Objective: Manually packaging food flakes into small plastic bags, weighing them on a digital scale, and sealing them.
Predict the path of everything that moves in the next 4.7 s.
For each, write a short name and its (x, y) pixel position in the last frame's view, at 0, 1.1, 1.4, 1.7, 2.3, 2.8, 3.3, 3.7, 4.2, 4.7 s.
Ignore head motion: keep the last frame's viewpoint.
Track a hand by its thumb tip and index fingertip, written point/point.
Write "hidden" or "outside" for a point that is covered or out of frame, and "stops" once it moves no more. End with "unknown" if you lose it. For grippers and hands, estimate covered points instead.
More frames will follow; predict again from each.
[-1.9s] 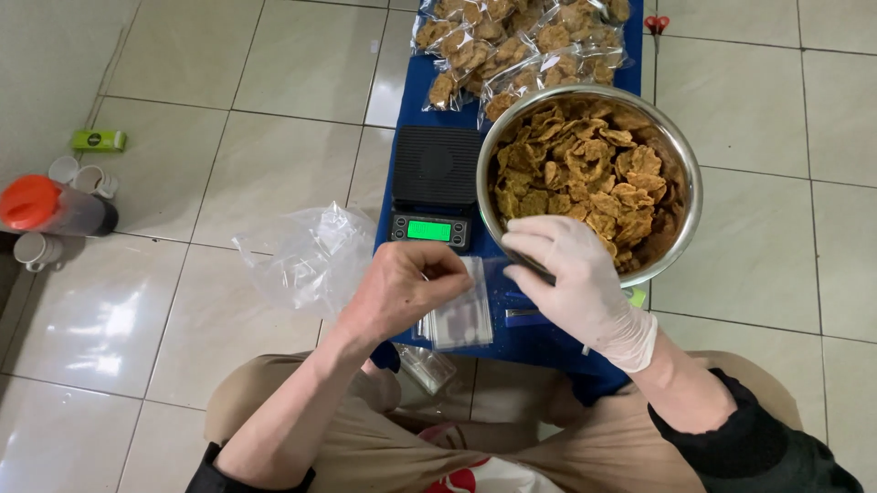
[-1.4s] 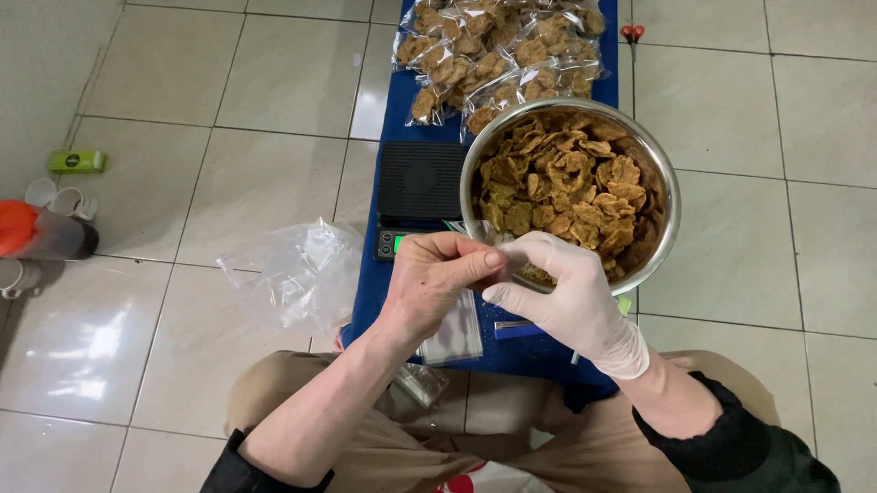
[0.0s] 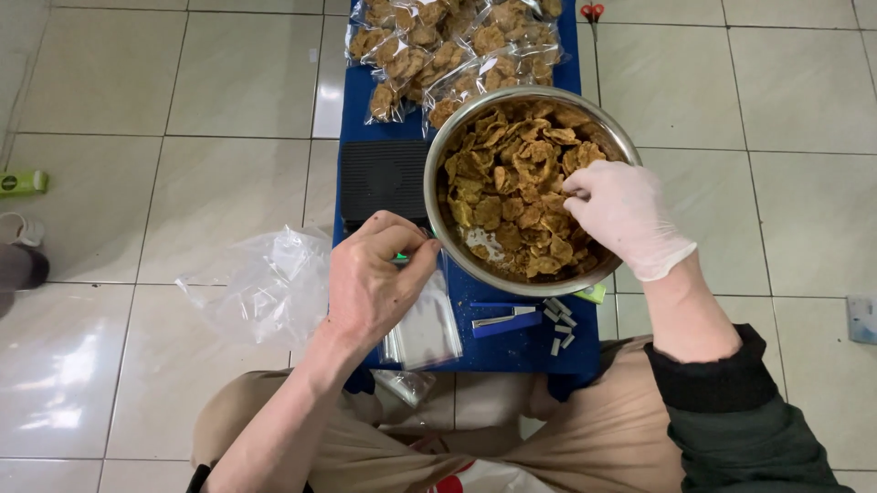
small clear plastic bag: (433, 267) (448, 256) (458, 252) (458, 249) (462, 257) (472, 246) (463, 228) (419, 204) (460, 229) (478, 244)
small brown food flake: hidden (454, 239) (460, 236) (463, 237) (470, 240) (476, 243) (458, 222) (425, 205) (453, 229) (479, 251)
small brown food flake: hidden hidden hidden hidden hidden hidden hidden hidden (539, 154) (503, 228)
left hand: (432, 243)/(427, 258) (437, 227)/(433, 246) (439, 223)/(441, 241) (444, 226)/(444, 242) (469, 237)/(455, 216) (486, 262)/(486, 237) (460, 248)/(455, 222) (432, 230)/(425, 200) (469, 251)/(459, 215) (479, 266)/(481, 235)
right hand: (572, 198)/(563, 189) (447, 248)/(444, 222) (465, 239)/(459, 226) (480, 243)/(470, 249) (465, 257)/(457, 244) (483, 255)/(474, 223) (558, 176)/(541, 166) (522, 166)/(514, 143) (542, 165)/(538, 137) (517, 224)/(511, 210)

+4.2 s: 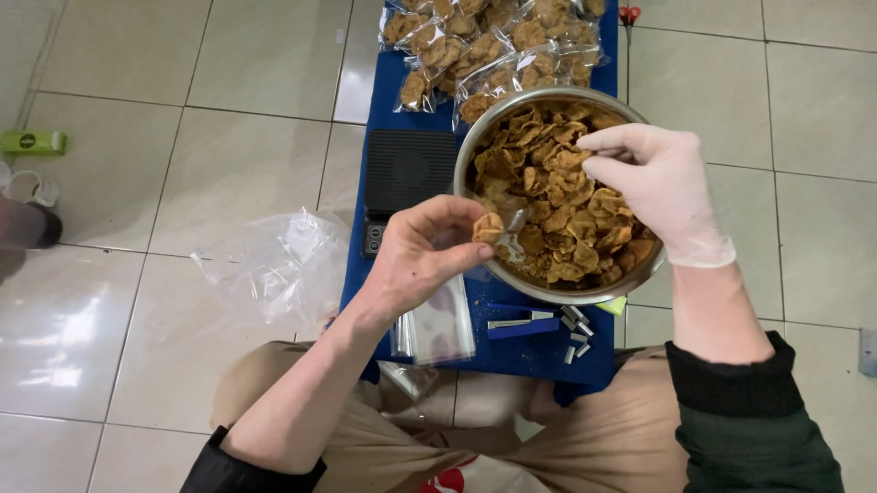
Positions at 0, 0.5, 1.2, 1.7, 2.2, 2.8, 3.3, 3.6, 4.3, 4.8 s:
small clear plastic bag: (495, 230) (511, 247) (502, 250) (485, 224) (482, 223) (513, 259) (511, 261) (508, 269) (512, 273) (516, 257)
small brown food flake: (488, 229) (510, 253) (482, 237) (460, 224) (454, 228) hidden hidden hidden hidden hidden
small brown food flake: (580, 159) (543, 234) (504, 247) (492, 215) (488, 222) hidden hidden hidden hidden hidden
large brown food flake: hidden hidden hidden hidden hidden (553, 244) (556, 253) (541, 262) (512, 272) (513, 255)
left hand: (503, 253)/(495, 215) (510, 269)/(514, 237) (526, 273)/(521, 240) (511, 235)/(502, 206) (502, 240)/(493, 210) (524, 284)/(524, 250) (524, 296)/(525, 251) (528, 306)/(510, 281) (539, 312)/(537, 270) (520, 286)/(532, 237)
right hand: (582, 170)/(581, 141) (557, 230)/(554, 215) (514, 242)/(502, 237) (598, 199)/(583, 185) (589, 248)/(589, 249) (567, 237)/(581, 237) (578, 243)/(581, 247) (562, 255)/(563, 252) (528, 268)/(541, 276) (536, 297)/(528, 234)

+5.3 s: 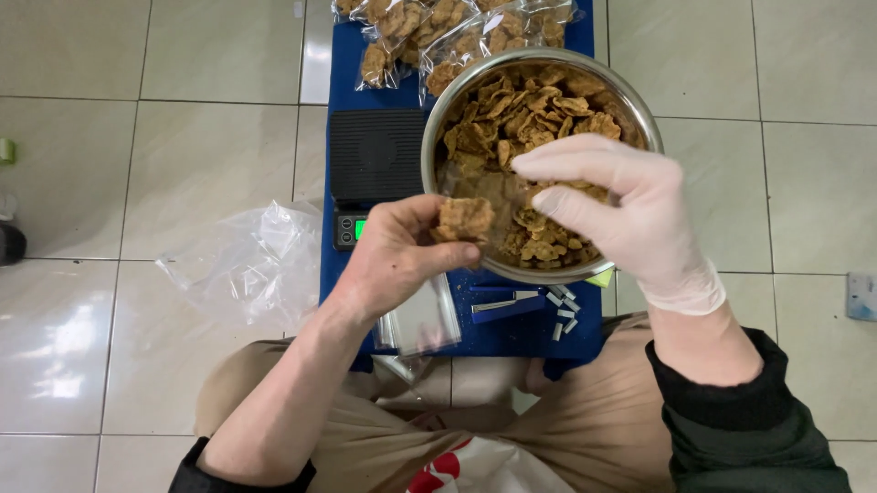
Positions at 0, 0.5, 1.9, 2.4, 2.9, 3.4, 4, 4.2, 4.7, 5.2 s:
small clear plastic bag: (470, 211) (414, 185) (400, 162) (419, 169) (451, 185) (472, 213) (471, 218) (473, 221) (468, 228) (468, 229)
large brown food flake: (466, 218) (413, 190) (399, 167) (414, 173) (442, 191) (453, 218) (456, 222) (458, 226) hidden hidden
small brown food flake: hidden hidden hidden hidden (498, 145) (499, 203) (489, 219) (482, 220) (469, 233) (471, 232)
left hand: (478, 258)/(480, 219) (439, 220)/(433, 188) (428, 188)/(418, 162) (441, 199)/(434, 171) (461, 228)/(453, 186) (469, 242)/(473, 199) (483, 253)/(491, 191) (487, 264)/(491, 205) (491, 261)/(495, 225) (490, 256)/(489, 231)
right hand: (534, 195)/(528, 170) (492, 216)/(486, 208) (514, 172)/(517, 162) (494, 184)/(492, 179) (502, 154)/(494, 126) (505, 193)/(498, 186) (500, 209)/(477, 195) (493, 203)/(494, 203) (484, 226)/(474, 224) (485, 223)/(479, 223)

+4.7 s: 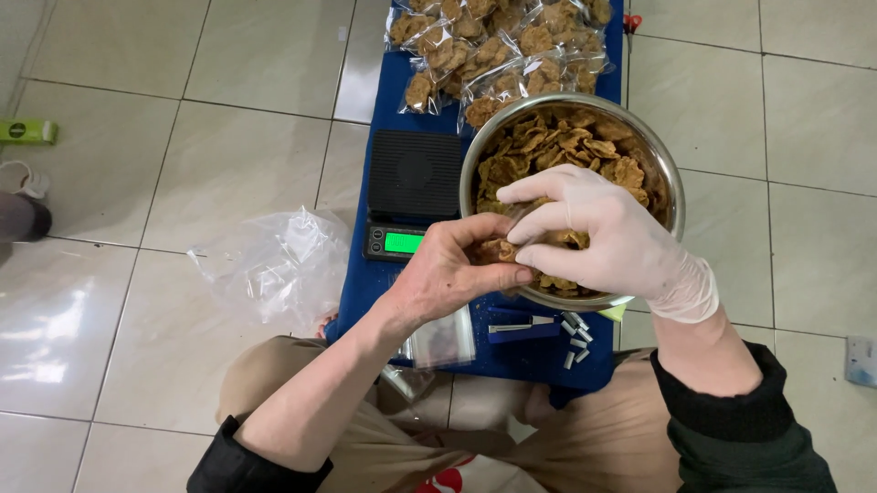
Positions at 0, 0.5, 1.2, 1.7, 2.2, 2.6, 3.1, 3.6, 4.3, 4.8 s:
small clear plastic bag: (504, 246) (504, 247) (507, 254) (504, 253) (395, 158) (408, 160) (409, 169) stops
left hand: (527, 278)/(532, 246) (525, 274)/(523, 251) (521, 245)/(518, 236) (504, 235)/(503, 231) (358, 145)/(350, 149) (376, 149)/(372, 152) (370, 169)/(373, 169) (348, 176)/(349, 175) (360, 167)/(349, 179) (355, 175)/(363, 179)
right hand: (521, 246)/(513, 243) (522, 243)/(517, 242) (527, 238)/(512, 239) (523, 223)/(519, 219) (595, 186)/(582, 177) (590, 215)/(587, 203) (587, 227)/(579, 214) (582, 231)/(574, 221) stops

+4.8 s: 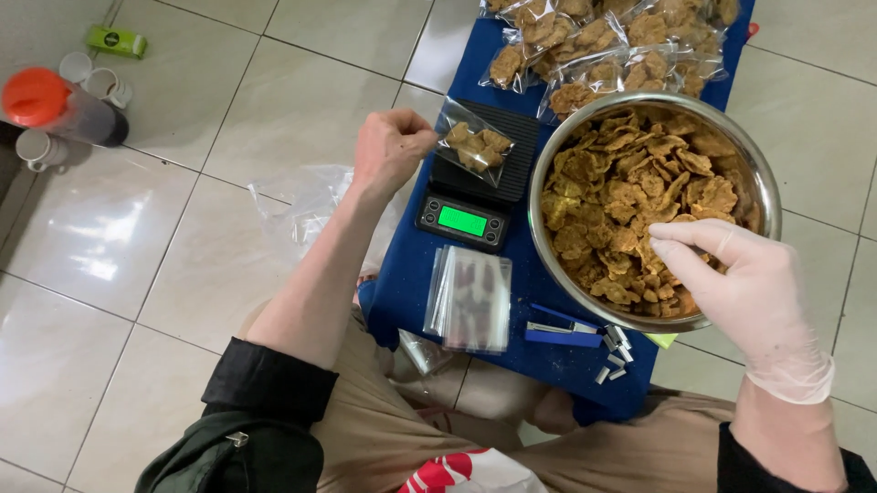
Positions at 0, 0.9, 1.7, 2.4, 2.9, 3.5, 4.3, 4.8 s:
small clear plastic bag: (474, 144) (580, 246) (584, 254) (594, 260) (589, 260) (599, 255) (613, 263) (616, 267)
left hand: (425, 140)/(433, 145) (583, 212)/(588, 213) (597, 208)/(601, 201) (606, 236)/(600, 230) (598, 206)/(602, 202) (597, 213)/(609, 204) (594, 221)/(604, 226) (579, 231)/(612, 237)
right hand: (660, 246)/(653, 235) (601, 227)/(603, 226) (617, 228)/(620, 219) (625, 226)/(633, 215) (630, 227)/(637, 208) (642, 225)/(657, 204) (657, 246)/(669, 238) (669, 248)/(672, 239)

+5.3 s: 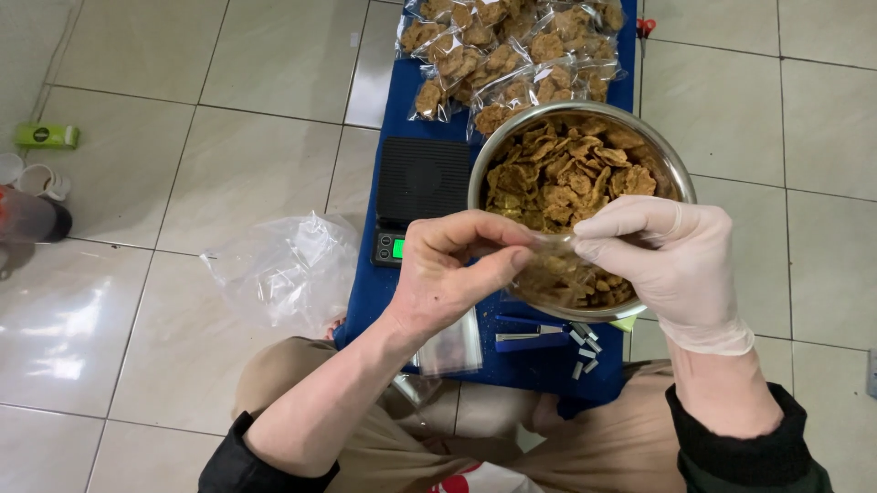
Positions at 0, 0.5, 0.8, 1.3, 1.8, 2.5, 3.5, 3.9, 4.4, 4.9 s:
small clear plastic bag: (548, 267) (538, 261) (537, 259) (543, 261) (550, 261) (544, 267) (545, 265) (533, 263) (525, 265) (510, 277)
left hand: (527, 254)/(530, 243) (522, 245)/(528, 216) (517, 234)/(526, 224) (516, 236)/(529, 230) (517, 239)/(532, 234) (500, 241)/(527, 243) (527, 242)/(526, 241) (515, 240)/(524, 241) (509, 238)/(519, 239) (494, 247)/(501, 255)
right hand: (572, 244)/(581, 232) (566, 239)/(561, 226) (565, 229)/(560, 222) (573, 225)/(574, 219) (584, 227)/(588, 224) (570, 242)/(577, 240) (571, 234)/(576, 234) (556, 235)/(552, 235) (556, 240)/(557, 222) (551, 265)/(534, 230)

